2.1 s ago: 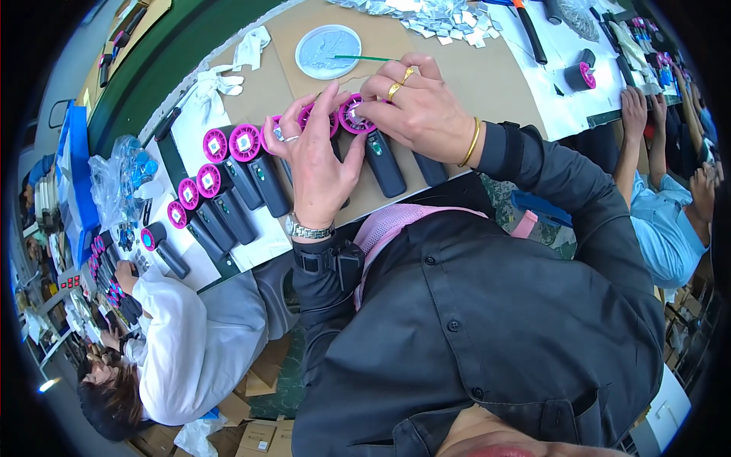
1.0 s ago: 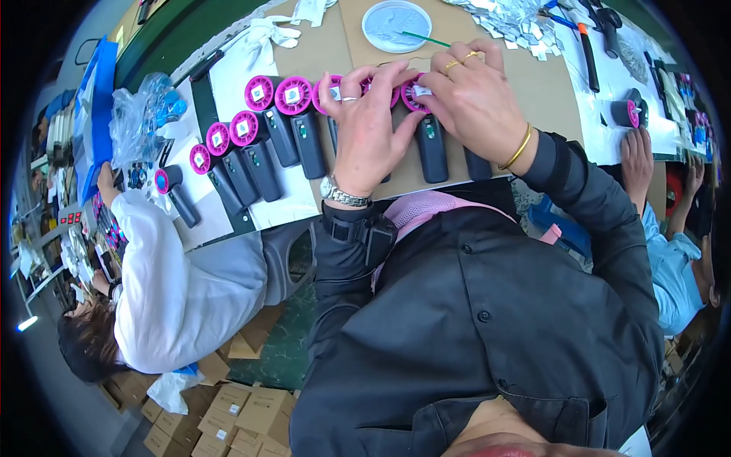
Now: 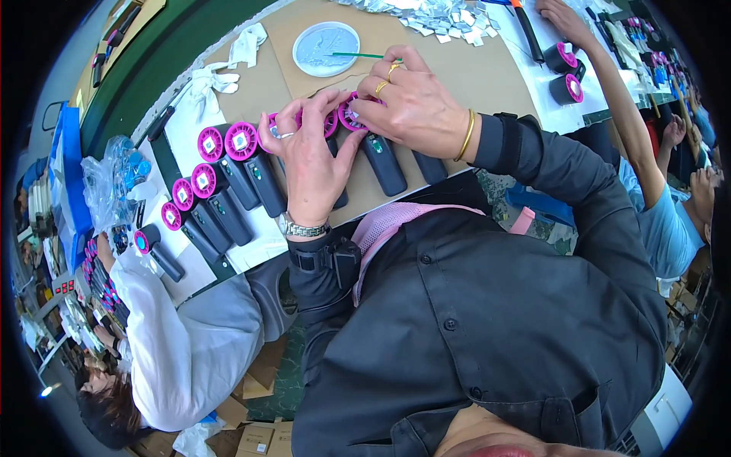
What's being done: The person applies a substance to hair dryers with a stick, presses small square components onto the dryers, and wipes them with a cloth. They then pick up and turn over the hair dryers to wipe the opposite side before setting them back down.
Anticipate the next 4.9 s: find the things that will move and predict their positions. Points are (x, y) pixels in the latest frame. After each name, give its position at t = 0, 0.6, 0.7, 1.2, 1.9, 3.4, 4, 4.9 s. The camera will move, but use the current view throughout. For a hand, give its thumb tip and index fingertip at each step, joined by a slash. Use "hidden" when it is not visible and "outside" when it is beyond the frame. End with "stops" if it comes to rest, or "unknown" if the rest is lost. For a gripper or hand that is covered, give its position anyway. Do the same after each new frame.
green applicator stick: (359, 55) (359, 55) (359, 55) (359, 55) (376, 29) (414, 41) stops
right hand: (372, 119)/(360, 105) (373, 141)/(358, 113) (372, 141)/(357, 113) (391, 55)/(392, 35) (381, 41)/(383, 38) (600, 74)/(615, 75) (598, 108)/(594, 110) (596, 120)/(588, 124)

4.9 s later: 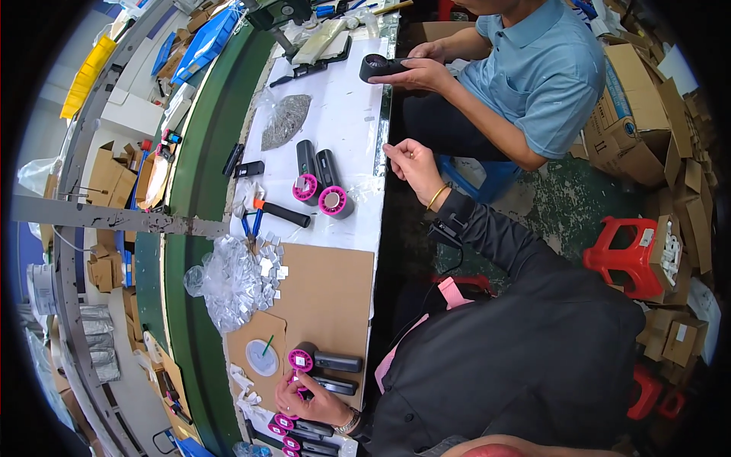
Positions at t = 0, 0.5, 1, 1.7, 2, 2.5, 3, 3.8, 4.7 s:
green applicator stick: (267, 345) (267, 345) (267, 345) (265, 349) (258, 350) (262, 346) (260, 344) (247, 345) (280, 372)
left hand: (299, 373)/(304, 383) (299, 376)/(303, 387) (301, 386)/(299, 390) (314, 385)/(291, 389) (317, 378)/(293, 380) (318, 376)/(295, 377) (318, 376)/(295, 377) (320, 375)/(286, 381) (319, 374)/(281, 384)
right hand: (384, 147)/(389, 157) (373, 158)/(380, 166) (315, 240)/(325, 242) (277, 334)/(278, 319) (266, 332)/(267, 321) (268, 328)/(272, 321) (266, 327)/(268, 323) (255, 321)/(255, 319) (293, 340)/(293, 338)

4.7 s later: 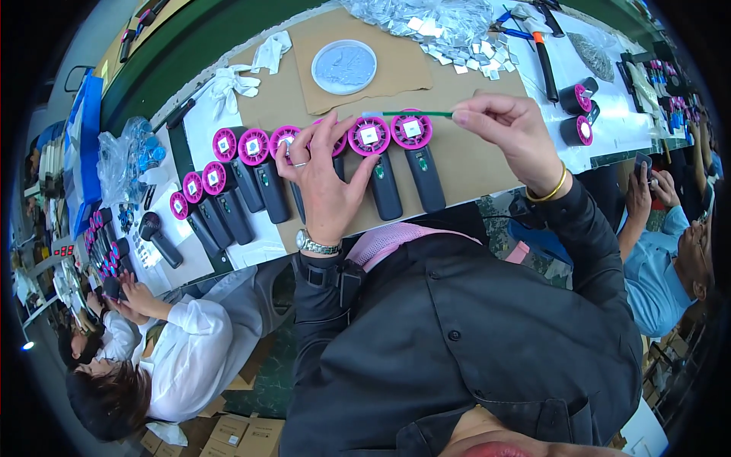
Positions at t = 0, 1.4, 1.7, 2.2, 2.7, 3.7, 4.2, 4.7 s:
green applicator stick: (419, 113) (411, 147) (415, 133) (418, 91) (392, 67) (366, 56) (370, 54) (379, 45)
right hand: (459, 116)/(450, 112) (455, 164)/(443, 152) (452, 145)/(445, 134) (453, 100)/(445, 101) (409, 59)/(412, 66) (393, 53)/(393, 62) (388, 57)/(391, 60) (406, 49)/(400, 54)

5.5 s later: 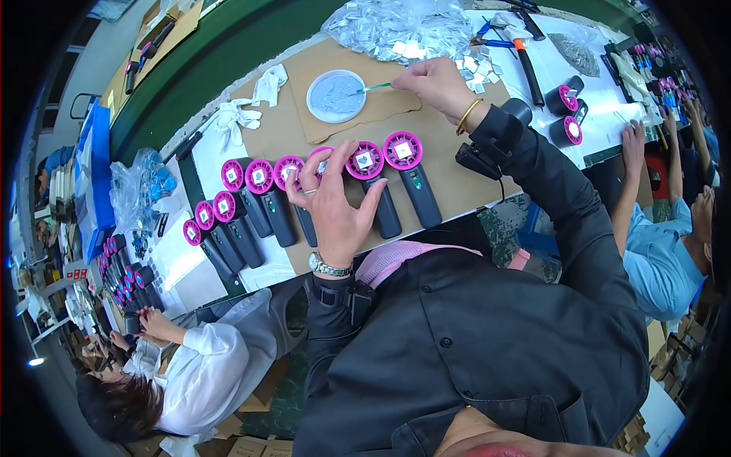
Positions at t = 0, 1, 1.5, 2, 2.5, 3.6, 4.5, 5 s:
green applicator stick: (378, 87) (355, 91) (365, 75) (406, 86) (440, 164) (441, 157) (349, 97) (355, 97)
right hand: (393, 82)/(398, 85) (375, 84)/(382, 89) (389, 72)/(385, 77) (451, 90)/(439, 95) (479, 179)/(471, 168) (475, 175)/(471, 163) (376, 95)/(366, 84) (484, 112)/(446, 126)

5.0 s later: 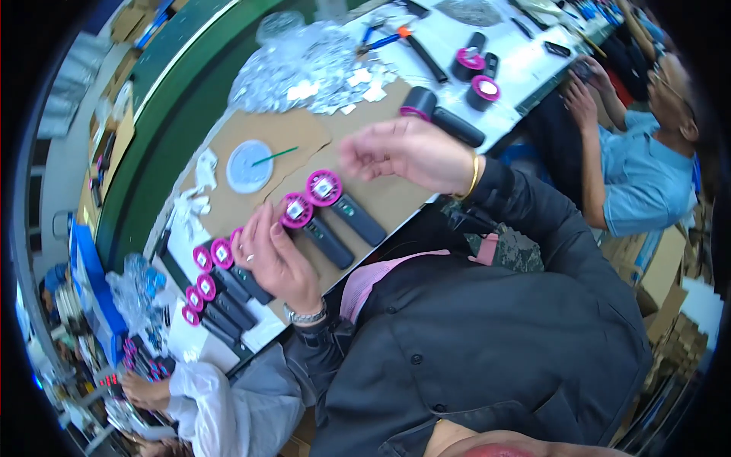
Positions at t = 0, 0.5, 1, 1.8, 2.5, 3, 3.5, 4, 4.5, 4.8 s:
black hair dryer with pink ring: (440, 115) (440, 115) (436, 117) (396, 137) (339, 179) (215, 347) (175, 402) (176, 408) (181, 396) (187, 409)
black hair dryer with pink ring: (484, 87) (484, 87) (484, 87) (482, 89) (351, 136) (201, 339) (163, 391) (170, 397) (171, 391) (176, 399)
left hand: (280, 222)/(284, 209) (347, 193)/(349, 200) (417, 148)/(418, 147) (435, 149)/(409, 129) (378, 188)/(346, 150) (217, 341)/(203, 320) (158, 407)/(151, 393) (167, 417)/(157, 419) (165, 402)/(160, 396) (171, 416)/(166, 404)
right hand: (368, 124)/(344, 153) (496, 117)/(499, 133) (459, 143)/(482, 121) (494, 80)/(479, 56) (377, 161)/(371, 96) (241, 395)/(172, 354) (333, 212)/(315, 168) (520, 78)/(515, 74) (504, 49)/(493, 37) (462, 51)/(489, 30)

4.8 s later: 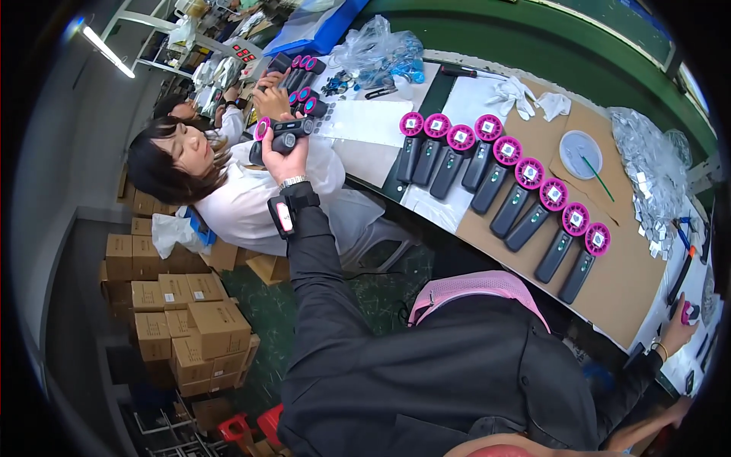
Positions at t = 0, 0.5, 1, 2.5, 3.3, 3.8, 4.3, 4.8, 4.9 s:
black hair dryer with pink ring: (282, 143) (279, 146) hidden (246, 121) hidden hidden hidden hidden hidden
black hair dryer with pink ring: (286, 128) (282, 133) (259, 138) (229, 104) hidden hidden hidden hidden hidden
black hair dryer with pink ring: (690, 313) (689, 313) (689, 309) (686, 327) (625, 283) (626, 275) stops
bunch of three black and pink hair dryers: (429, 151) (429, 151) (429, 151) (429, 151) (429, 151) (429, 151) (427, 146) (415, 137) (420, 136)
left hand: (267, 129)/(276, 118) (264, 134)/(276, 123) (266, 133)/(277, 126) (241, 139)/(259, 115) (377, 177)/(378, 166) (444, 180)/(425, 156) (450, 176)/(434, 155) (436, 165)/(421, 145) (445, 165)/(430, 142)
right hand: (681, 300)/(696, 317) (682, 295)/(696, 314) (683, 293)/(697, 313) (685, 316)/(693, 347) (621, 315)/(648, 275) (622, 309)/(622, 301) (605, 288)/(603, 286) (605, 295)/(600, 297) (603, 297)/(600, 299)

